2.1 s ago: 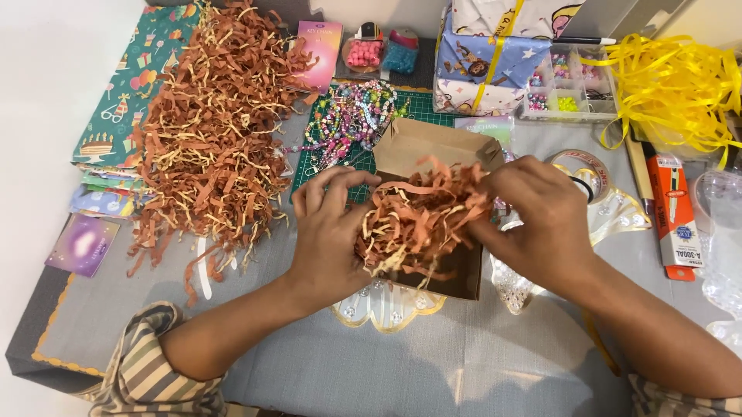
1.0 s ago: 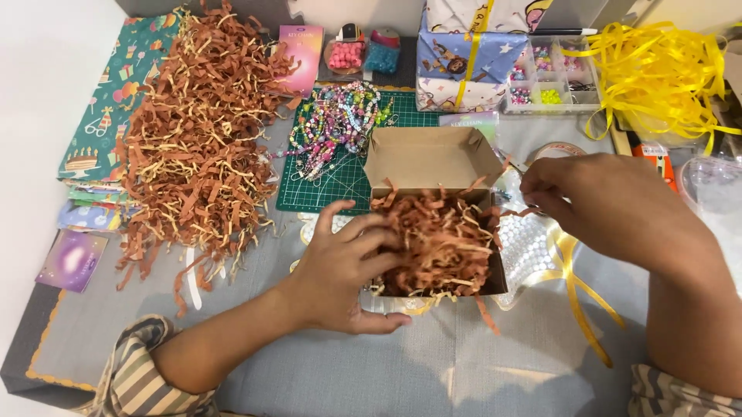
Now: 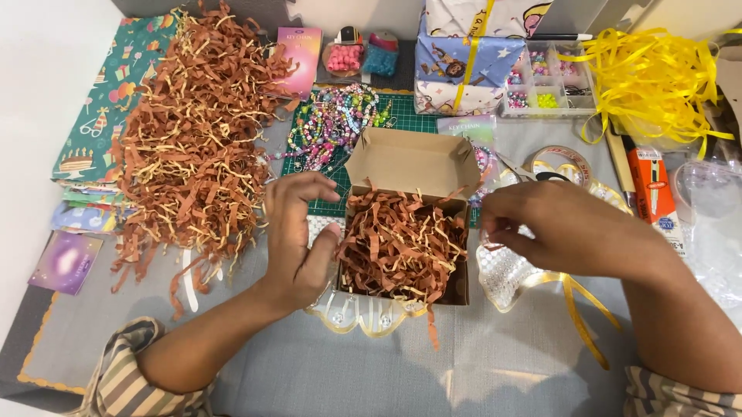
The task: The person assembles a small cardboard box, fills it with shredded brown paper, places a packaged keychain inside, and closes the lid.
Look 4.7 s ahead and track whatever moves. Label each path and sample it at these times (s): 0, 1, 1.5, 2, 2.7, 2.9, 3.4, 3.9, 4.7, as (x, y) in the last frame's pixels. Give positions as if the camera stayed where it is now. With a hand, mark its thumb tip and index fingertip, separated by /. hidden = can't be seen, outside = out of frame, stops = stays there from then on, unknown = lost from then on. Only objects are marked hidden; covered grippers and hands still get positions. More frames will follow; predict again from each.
handful of shredded brown paper: (402, 246) (402, 246) (394, 250) (400, 247) (401, 247) (395, 245) (411, 243) (398, 245) (388, 232)
left hand: (337, 225)/(340, 200) (348, 215)/(343, 199) (374, 235)/(374, 196) (372, 244)/(365, 242) (369, 258)/(386, 215) (364, 239)/(376, 212) (379, 268)/(377, 254) (391, 268)/(384, 192) (354, 212)/(358, 181)
right hand: (495, 233)/(495, 242) (465, 191)/(474, 187) (413, 296)/(410, 257) (429, 266)/(429, 233) (443, 240)/(431, 227) (415, 270)/(409, 243) (465, 231)/(443, 219) (430, 246)/(401, 217) (430, 246)/(422, 188)

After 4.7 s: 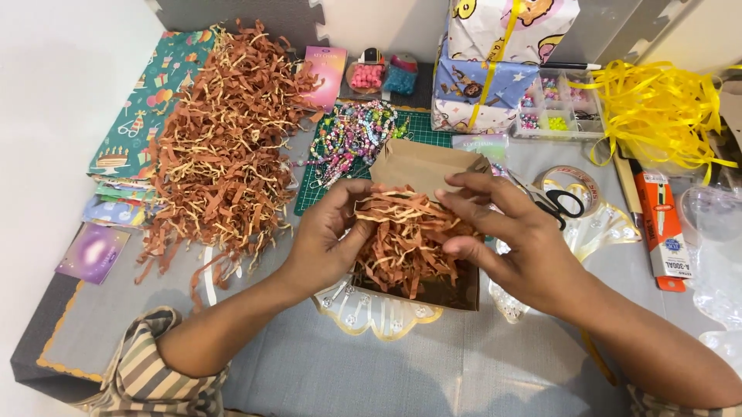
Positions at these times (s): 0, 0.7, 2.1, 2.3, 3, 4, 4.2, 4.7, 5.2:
small brown cardboard box: (424, 220) (424, 220) (424, 220) (433, 221) (441, 223) (405, 221) (413, 230) stops
handful of shredded brown paper: (406, 237) (401, 234) (415, 250) (416, 251) (423, 260) (392, 253) (411, 269) (420, 266) (427, 265)
left hand: (373, 218)/(378, 190) (342, 205)/(336, 177) (370, 228)/(377, 212) (408, 258)/(397, 240) (405, 279)/(412, 221) (344, 262)/(388, 224) (396, 297)/(414, 270) (399, 262)/(403, 225) (403, 254)/(418, 227)
right hand: (445, 253)/(439, 198) (457, 249)/(451, 231) (456, 271)/(462, 262) (438, 289)/(454, 280) (458, 258)/(439, 240) (412, 300)/(428, 291) (421, 293)/(438, 288) (470, 224)/(466, 211) (450, 231)/(444, 225)

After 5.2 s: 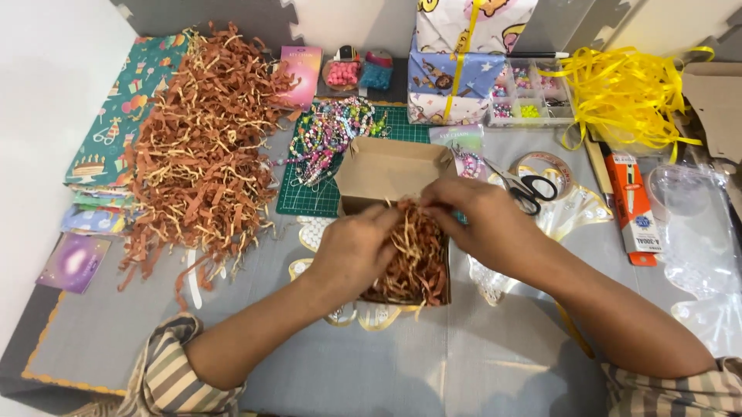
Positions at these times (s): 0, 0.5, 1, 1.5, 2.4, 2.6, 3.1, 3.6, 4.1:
small brown cardboard box: (395, 215) (394, 221) (406, 231) stops
handful of shredded brown paper: (408, 251) (389, 256) (411, 264) (415, 269) (407, 274) (408, 242) (421, 227) (407, 232) (411, 238)
left hand: (386, 243)/(399, 215) (373, 233)/(386, 205) (401, 215)/(414, 198) (383, 217)/(404, 197) (386, 276)/(384, 250) (367, 257)/(375, 227) (363, 277)/(377, 212) (406, 227)/(385, 209) (359, 248)/(378, 218)
right hand: (428, 216)/(422, 210) (403, 266)/(416, 266) (426, 259)/(448, 259) (480, 200)/(467, 188) (429, 263)/(414, 240) (434, 244)/(426, 208) (457, 233)/(464, 200) (424, 286)/(417, 236) (455, 248)/(450, 229)

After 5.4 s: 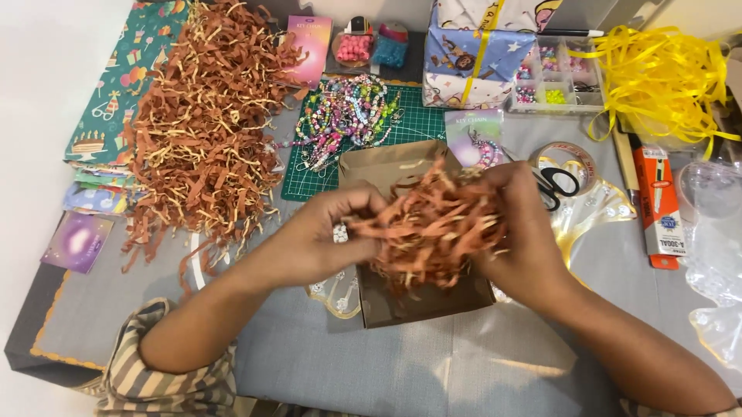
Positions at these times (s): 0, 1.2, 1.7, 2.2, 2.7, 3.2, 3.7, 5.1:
small brown cardboard box: (412, 229) (412, 229) (412, 229) (412, 229) (396, 199) (390, 211) (383, 218) (395, 207)
handful of shredded brown paper: (432, 228) (397, 230) (412, 262) (393, 248) stops
left hand: (386, 250)/(388, 236) (352, 219)/(363, 199) (394, 363)/(404, 272) (341, 234)/(323, 209) (354, 215)/(329, 159) (324, 197)/(328, 176) (326, 201)/(312, 165) (402, 326)/(428, 314)
right hand: (459, 233)/(475, 193) (452, 259)/(441, 202) (436, 328)/(409, 254) (478, 240)/(483, 218) (442, 227)/(451, 180) (446, 165)/(448, 153) (330, 201)/(338, 200) (500, 188)/(499, 174)

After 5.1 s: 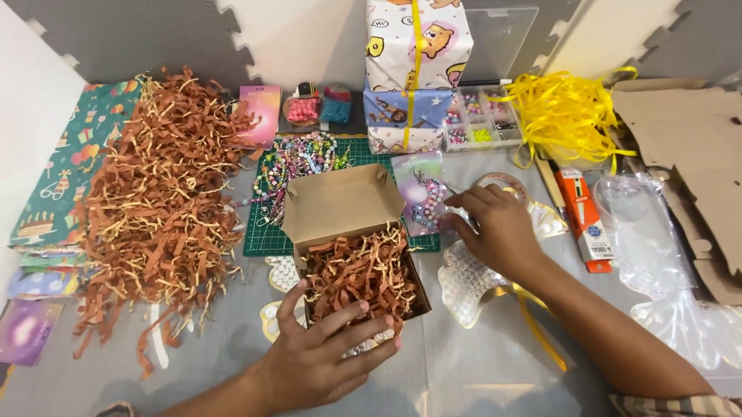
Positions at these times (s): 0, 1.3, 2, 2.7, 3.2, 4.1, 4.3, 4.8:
handful of shredded brown paper: (359, 278) (368, 278) (375, 282) (366, 280) (362, 276) (368, 278) (365, 279) (346, 286)
left hand: (374, 361)/(395, 344) (367, 310)/(375, 279) (381, 271)/(379, 246) (349, 263)/(350, 255) (323, 285)/(340, 273) (333, 288)/(343, 265) (311, 302)/(324, 283) (307, 304)/(307, 280)
right hand: (448, 216)/(446, 204) (426, 230)/(422, 213) (420, 258)/(417, 244) (400, 264)/(398, 246) (402, 247)/(397, 237) (459, 205)/(465, 192) (449, 216)/(452, 203) (364, 311)/(354, 293)

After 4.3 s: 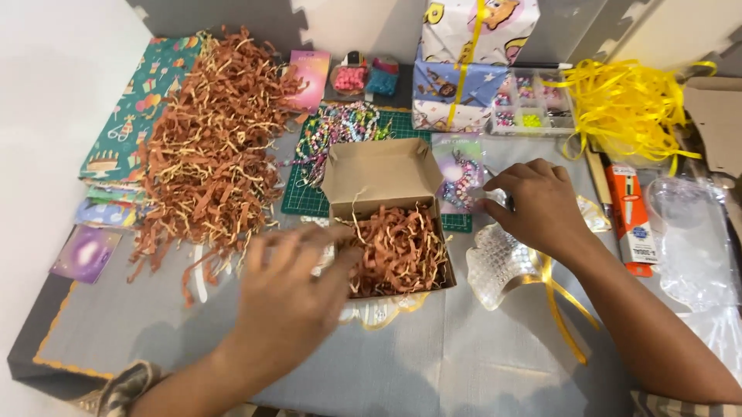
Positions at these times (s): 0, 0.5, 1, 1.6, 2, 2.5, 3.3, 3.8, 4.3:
small brown cardboard box: (386, 214) (381, 219) (374, 210) (378, 210) (378, 212) (376, 209) (391, 232) (397, 228) (388, 226)
handful of shredded brown paper: (394, 249) (374, 255) (380, 245) (384, 244) (389, 244) (381, 242) (398, 266) (393, 257) (393, 257)
left hand: (341, 264)/(355, 248) (335, 267)/(338, 245) (349, 261)/(351, 248) (353, 283)/(348, 275) (365, 261)/(355, 245) (346, 285)/(346, 264) (377, 267)/(362, 260) (414, 303)/(427, 284) (374, 229)/(359, 218)
right hand: (483, 203)/(487, 191) (389, 282)/(380, 264) (406, 230)/(373, 221) (472, 195)/(478, 192) (464, 211)/(468, 201) (441, 258)/(448, 261) (442, 238)/(445, 232) (467, 182)/(490, 189) (480, 178)/(478, 191)

